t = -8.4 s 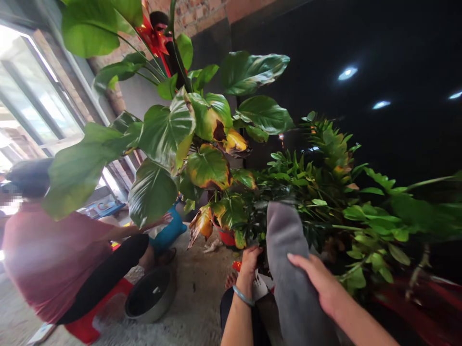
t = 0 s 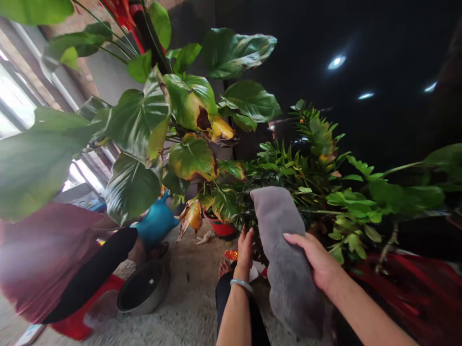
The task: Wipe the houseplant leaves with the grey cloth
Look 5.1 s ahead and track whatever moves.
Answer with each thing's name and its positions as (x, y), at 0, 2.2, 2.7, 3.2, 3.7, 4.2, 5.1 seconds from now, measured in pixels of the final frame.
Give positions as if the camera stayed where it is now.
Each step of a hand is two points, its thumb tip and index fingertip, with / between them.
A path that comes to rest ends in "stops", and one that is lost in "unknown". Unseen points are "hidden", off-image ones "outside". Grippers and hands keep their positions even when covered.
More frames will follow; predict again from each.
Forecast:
grey cloth: (289, 261) (283, 253) (291, 287) (283, 300) (278, 297) (293, 287) (292, 278)
right hand: (283, 239)/(287, 239) (281, 238)/(283, 241) (290, 262)/(289, 267) (280, 282)/(279, 275) (300, 256)/(307, 262) (297, 221)/(305, 226) (301, 234)/(306, 235)

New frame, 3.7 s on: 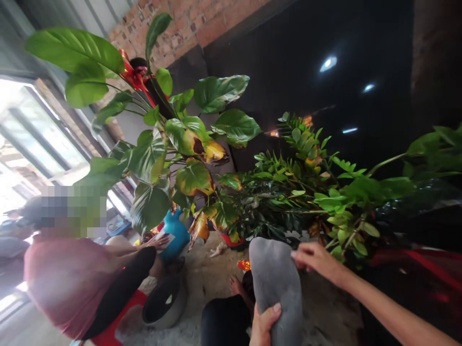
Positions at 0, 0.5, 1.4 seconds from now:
grey cloth: (276, 296) (281, 281) (284, 275)
left hand: (277, 307)/(276, 294) (277, 306)/(270, 280) (289, 264)/(287, 256)
right hand: (291, 256)/(299, 261) (291, 224)/(299, 228) (298, 236)/(302, 237)

